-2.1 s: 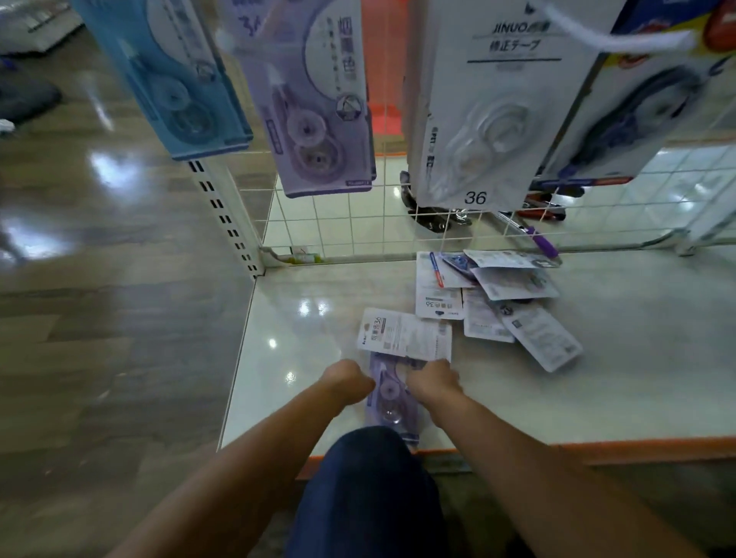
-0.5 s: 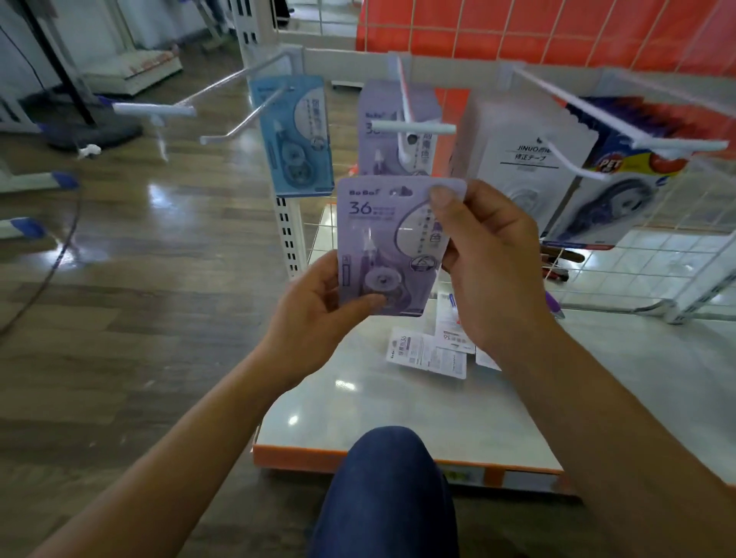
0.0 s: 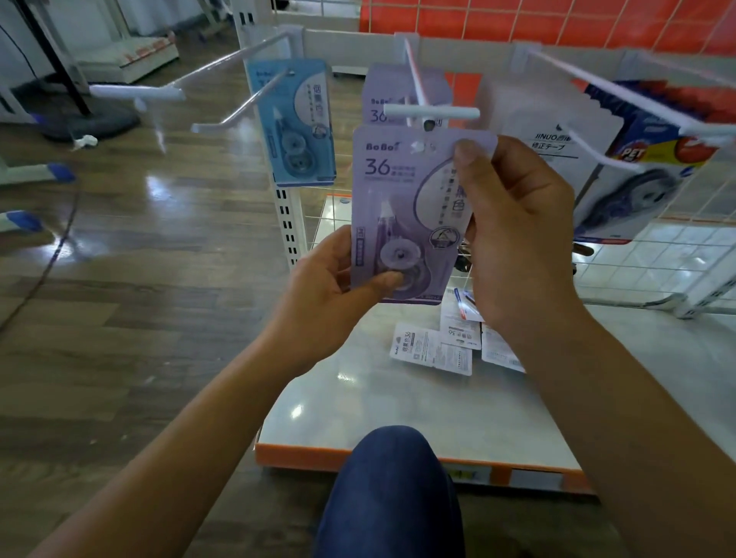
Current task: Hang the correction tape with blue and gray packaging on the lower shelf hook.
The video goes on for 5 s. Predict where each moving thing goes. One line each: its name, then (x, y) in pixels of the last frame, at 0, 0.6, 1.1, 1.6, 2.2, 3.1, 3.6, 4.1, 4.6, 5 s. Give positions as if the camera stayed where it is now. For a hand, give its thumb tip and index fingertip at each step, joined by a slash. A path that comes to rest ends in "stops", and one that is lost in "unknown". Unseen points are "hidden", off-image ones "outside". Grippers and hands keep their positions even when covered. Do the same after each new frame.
purple correction tape pack: (412, 216) (396, 165) (399, 169) (399, 169) (399, 169) (399, 169) (399, 169) (399, 169) hidden hidden
purple correction tape pack: (431, 350) (431, 350) (431, 350) (438, 347) (465, 365) (376, 303) (411, 234) (411, 217) (401, 169) (401, 168)
left hand: (402, 276)/(394, 237) (402, 207)/(394, 197) (415, 334)/(402, 319) (418, 371)/(425, 341) (430, 386)/(432, 360) (381, 332)/(375, 314) (415, 279)/(405, 253) (412, 246)/(406, 234) (394, 202)/(397, 217) (452, 333)/(438, 330)
right hand: (452, 149)/(437, 144) (420, 129)/(431, 150) (439, 333)/(440, 319) (453, 387)/(449, 351) (448, 380)/(447, 359) (388, 268)/(379, 270) (451, 164)/(420, 174) (444, 148)/(431, 194) (420, 161)/(413, 194) (486, 340)/(490, 328)

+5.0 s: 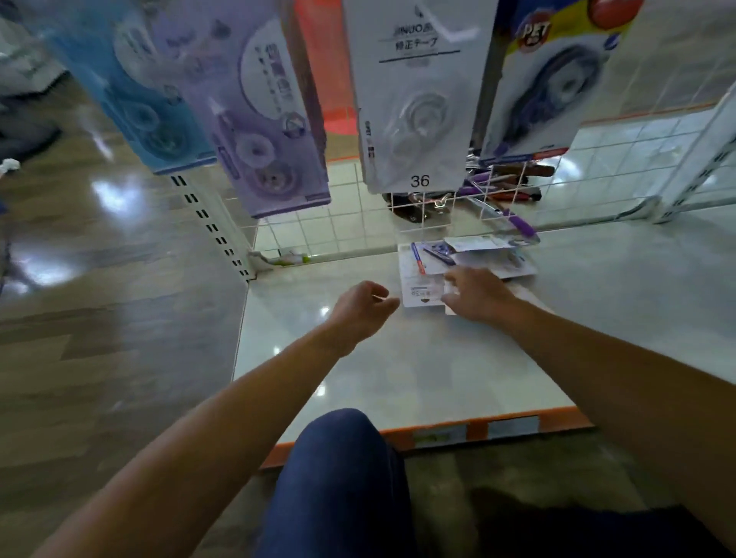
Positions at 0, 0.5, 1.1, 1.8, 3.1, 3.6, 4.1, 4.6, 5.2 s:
light blue correction tape pack: (458, 299) (471, 298) (463, 281) (495, 244) outside outside (45, 156) (123, 101) (144, 112)
left hand: (399, 295)/(387, 295) (464, 314)/(463, 288) (454, 300)/(445, 275) (447, 277)/(446, 263) outside outside outside (84, 53)/(80, 69) (284, 246)/(266, 230)
right hand: (439, 294)/(444, 280) (482, 310)/(472, 291) (481, 274)/(472, 280) (555, 191)/(552, 192) outside outside (46, 65)/(74, 99) (118, 36)/(163, 52) (298, 265)/(312, 247)

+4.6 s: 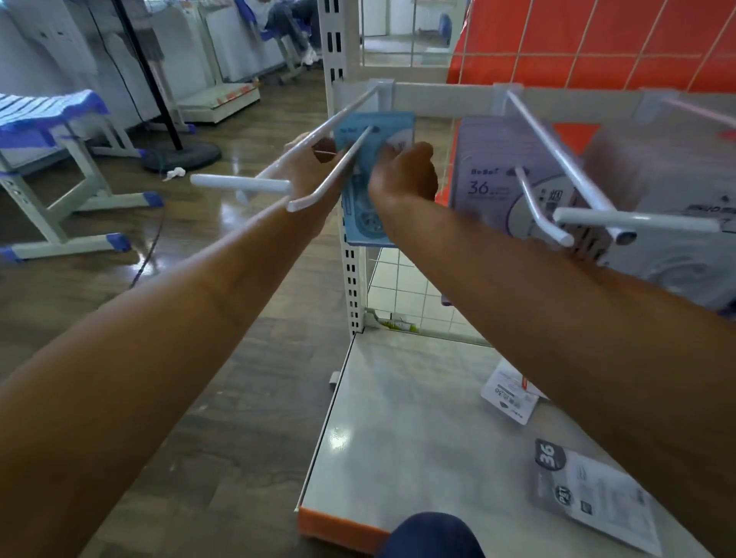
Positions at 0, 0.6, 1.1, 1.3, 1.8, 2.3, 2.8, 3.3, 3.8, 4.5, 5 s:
blue and gray correction tape pack: (596, 495) (596, 495) (598, 492) (609, 497) (592, 477) (618, 476) outside outside outside outside outside
left hand: (356, 144)/(347, 154) (435, 326)/(418, 305) (534, 486)/(528, 458) (548, 499)/(537, 472) (551, 450)/(523, 420) (548, 421)/(559, 416) outside outside outside outside (732, 325)/outside
right hand: (388, 138)/(405, 151) (441, 348)/(452, 332) (571, 516)/(590, 458) (575, 530)/(589, 460) (571, 433)/(563, 424) (615, 390)/(606, 388) outside outside outside outside outside

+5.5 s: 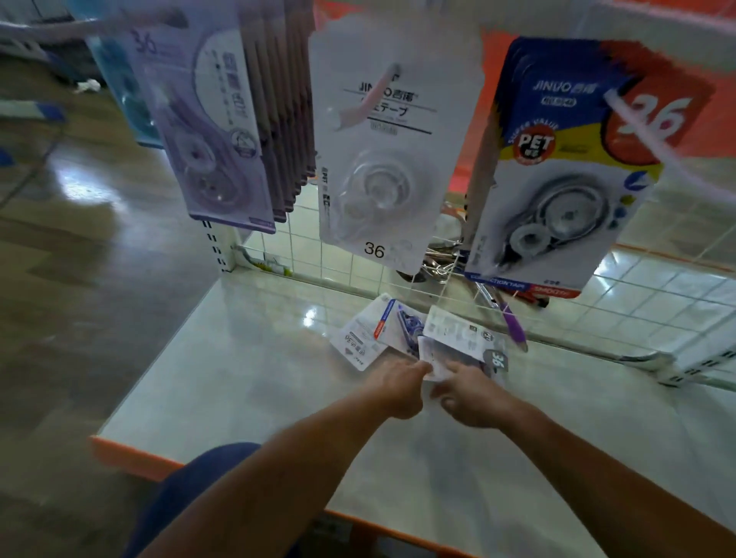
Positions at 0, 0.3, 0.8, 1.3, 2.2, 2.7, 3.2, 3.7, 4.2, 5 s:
gray-brown correction tape pack: (451, 361) (467, 364) (440, 350) (430, 333) (392, 369) (257, 384) hidden hidden hidden hidden
left hand: (415, 392)/(428, 366) (423, 384)/(438, 368) (433, 393)/(421, 387) (405, 358)/(406, 340) (380, 333)/(387, 329) (217, 334)/(244, 345) unknown
right hand: (439, 394)/(426, 388) (433, 408)/(422, 372) (469, 301)/(464, 296) (481, 330)/(478, 308) (400, 332)/(398, 342) (283, 327)/(262, 325) unknown

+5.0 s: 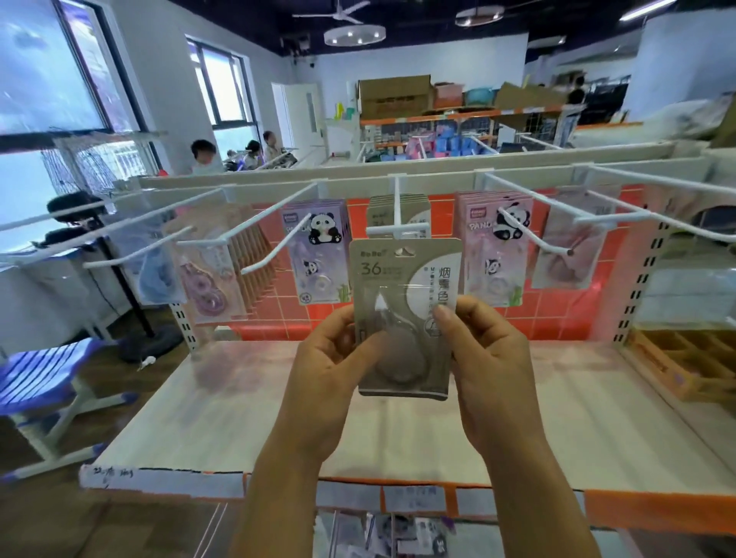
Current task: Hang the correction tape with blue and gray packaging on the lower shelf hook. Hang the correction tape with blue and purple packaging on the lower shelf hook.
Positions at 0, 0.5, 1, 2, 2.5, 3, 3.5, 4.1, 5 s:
gray-brown correction tape pack: (405, 318) (399, 299) (402, 265) (403, 301) hidden hidden hidden hidden hidden
blue and purple correction tape pack: (417, 542) (417, 542) (417, 542) (417, 542) (417, 542) (417, 542) (420, 542) outside outside
left hand: (393, 333)/(391, 307) (382, 297)/(382, 289) (388, 262)/(383, 274) outside outside outside outside outside outside
right hand: (437, 308)/(423, 301) (423, 285)/(414, 288) (421, 253)/(427, 256) outside outside outside outside/(417, 539) (415, 548)/(414, 536) outside

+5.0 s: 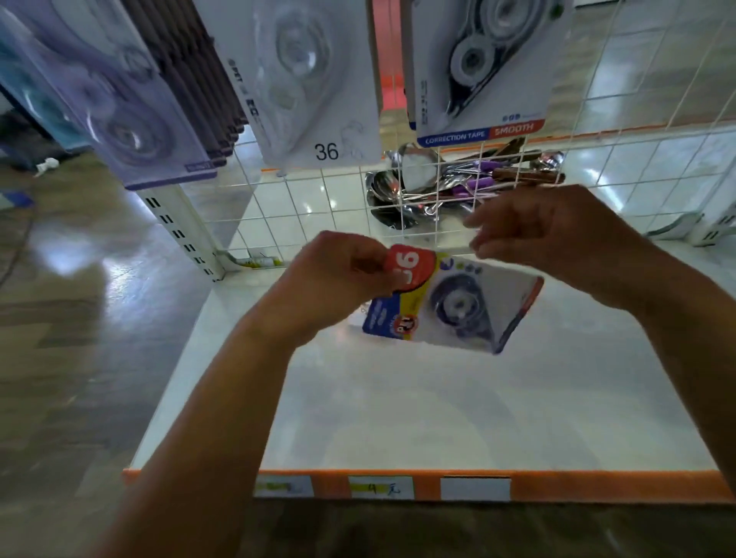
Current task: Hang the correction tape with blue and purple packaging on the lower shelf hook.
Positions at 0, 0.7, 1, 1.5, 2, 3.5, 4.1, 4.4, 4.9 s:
blue and purple correction tape pack: (451, 301) outside hidden outside outside outside (460, 112) stops
blue and purple correction tape pack: (420, 276) (420, 276) (420, 276) (420, 276) (420, 276) (420, 276) (427, 279) (426, 299) (444, 354)
left hand: (412, 276)/(408, 274) outside unknown

